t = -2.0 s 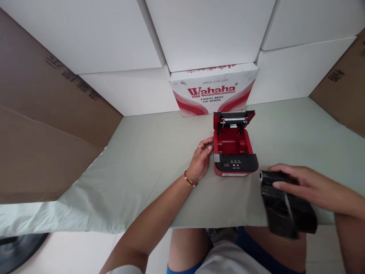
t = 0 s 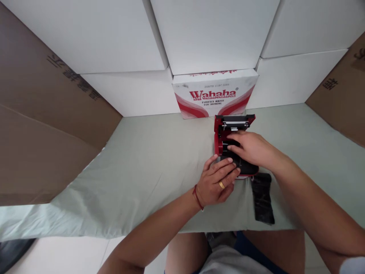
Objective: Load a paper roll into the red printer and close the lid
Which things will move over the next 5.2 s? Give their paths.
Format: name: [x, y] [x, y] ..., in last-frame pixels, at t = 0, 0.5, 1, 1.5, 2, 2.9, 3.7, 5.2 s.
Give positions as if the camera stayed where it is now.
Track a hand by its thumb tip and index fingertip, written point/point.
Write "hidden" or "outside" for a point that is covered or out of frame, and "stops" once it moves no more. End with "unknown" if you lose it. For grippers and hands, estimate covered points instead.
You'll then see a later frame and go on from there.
black paper roll with white core: [262, 181] [262, 181] [262, 181] [262, 181] [262, 181] [262, 181] [262, 181] [300, 190]
black paper roll with white core: [232, 147] [231, 148] hidden hidden hidden [230, 152] [231, 146] [289, 179]
left hand: [231, 184]/[245, 173] [237, 189]/[252, 177] [225, 182]/[228, 159] [216, 160]/[215, 145] [219, 159]/[207, 135] [214, 153]/[213, 142] [214, 154]/[214, 143] [202, 148]/[204, 145]
right hand: [230, 146]/[226, 142] [259, 124]/[250, 115] [252, 159]/[241, 153] [255, 168]/[242, 158] [246, 180]/[239, 174] [236, 146]/[232, 147] [235, 146]/[229, 139] [288, 198]/[272, 179]

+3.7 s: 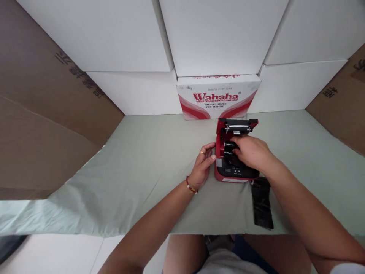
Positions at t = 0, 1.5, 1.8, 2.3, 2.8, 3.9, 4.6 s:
black paper roll with white core: [261, 185] [300, 195] [237, 146] [234, 150] stops
black paper roll with white core: [232, 148] [289, 183] stops
left hand: [216, 156]/[215, 144] [204, 149]/[205, 146] [217, 173]/[218, 155] [233, 181]/[237, 169] [236, 186]/[249, 174] [224, 173]/[228, 152] [221, 158]/[215, 129]
right hand: [236, 149]/[230, 141] [288, 202]/[272, 182] [236, 150]/[233, 144] [231, 144]/[228, 147] [268, 119]/[265, 113] [257, 157]/[246, 155] [253, 180]/[245, 168]

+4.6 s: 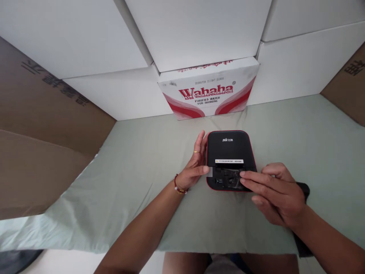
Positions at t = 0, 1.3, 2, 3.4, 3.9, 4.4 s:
black paper roll with white core: [224, 159] [224, 159] [227, 149] [263, 209] stops
black paper roll with white core: [302, 191] [302, 191] [302, 191] hidden [230, 151] [226, 150]
left hand: [210, 168]/[205, 130] [201, 153]/[202, 135] [202, 156]/[203, 136] [191, 147]/[194, 143] [228, 202]/[229, 182] [228, 193]/[239, 189]
right hand: [251, 193]/[238, 180] [243, 169]/[235, 170] [229, 148]/[227, 141] unknown

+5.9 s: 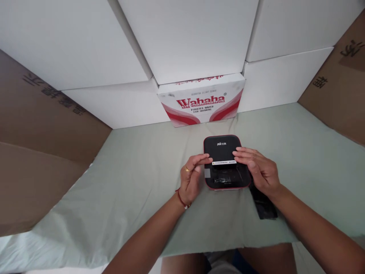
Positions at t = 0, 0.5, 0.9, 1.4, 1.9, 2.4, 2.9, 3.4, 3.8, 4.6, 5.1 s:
black paper roll with white core: [260, 196] [260, 196] [260, 196] [260, 196] [260, 196] [260, 196] [255, 180] [237, 164] [225, 154] [222, 161] [222, 161]
black paper roll with white core: hidden hidden [223, 157] [223, 156] [223, 153] [289, 165] [288, 187] stops
left hand: [197, 167]/[205, 156] [208, 170]/[198, 145] [210, 170]/[203, 143] [211, 170]/[205, 144] [206, 161]/[206, 146] [194, 152]/[201, 152] [193, 155]/[193, 160] [196, 168]/[201, 168] [224, 194]/[232, 186] [231, 195]/[243, 188] [230, 198]/[241, 192]
right hand: [249, 163]/[234, 161] [251, 195]/[233, 180] [242, 192]/[233, 186] [230, 155]/[225, 153] [227, 152]/[222, 147] [287, 171]/[278, 160] [260, 177]/[251, 170] unknown

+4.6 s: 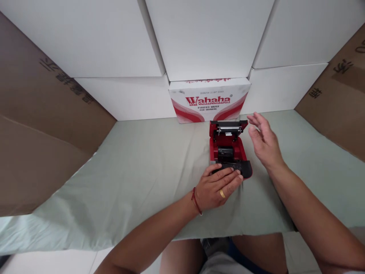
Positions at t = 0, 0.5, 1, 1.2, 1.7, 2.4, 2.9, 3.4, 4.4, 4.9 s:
black paper roll with white core: [226, 154] [226, 154] [226, 154] [226, 154] [226, 154] [226, 154] [226, 154] [228, 153] [254, 169] [254, 169]
left hand: [233, 186]/[246, 178] [232, 188]/[245, 180] [207, 164]/[215, 151] [210, 162]/[217, 155] [215, 159]/[208, 135] [217, 164]/[209, 135] [206, 146]/[206, 139] [203, 147]/[205, 147] [208, 150]/[198, 149] [204, 143]/[198, 159]
right hand: [250, 127]/[252, 112] [253, 152]/[241, 146] [251, 158]/[239, 160] [250, 158]/[239, 161] [243, 184]/[235, 177] [242, 180]/[236, 177] [242, 159]/[232, 155] [232, 155]/[227, 151] [264, 164]/[261, 154] [282, 189]/[275, 183]

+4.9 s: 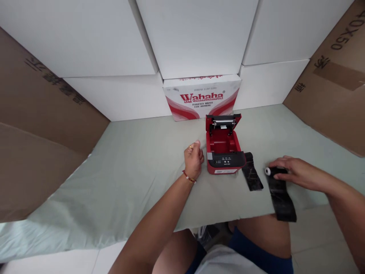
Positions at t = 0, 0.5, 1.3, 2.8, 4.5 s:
black paper roll with white core: [277, 172] [226, 144] [221, 145] stops
left hand: [201, 137]/[195, 153] [202, 143]/[199, 152] [233, 174]/[234, 168] [208, 153]/[209, 144] [201, 149]/[199, 142]
right hand: [274, 175]/[268, 170] [225, 145]/[219, 140] [235, 122]/[230, 125] [242, 151]/[230, 150] [244, 149]/[242, 149]

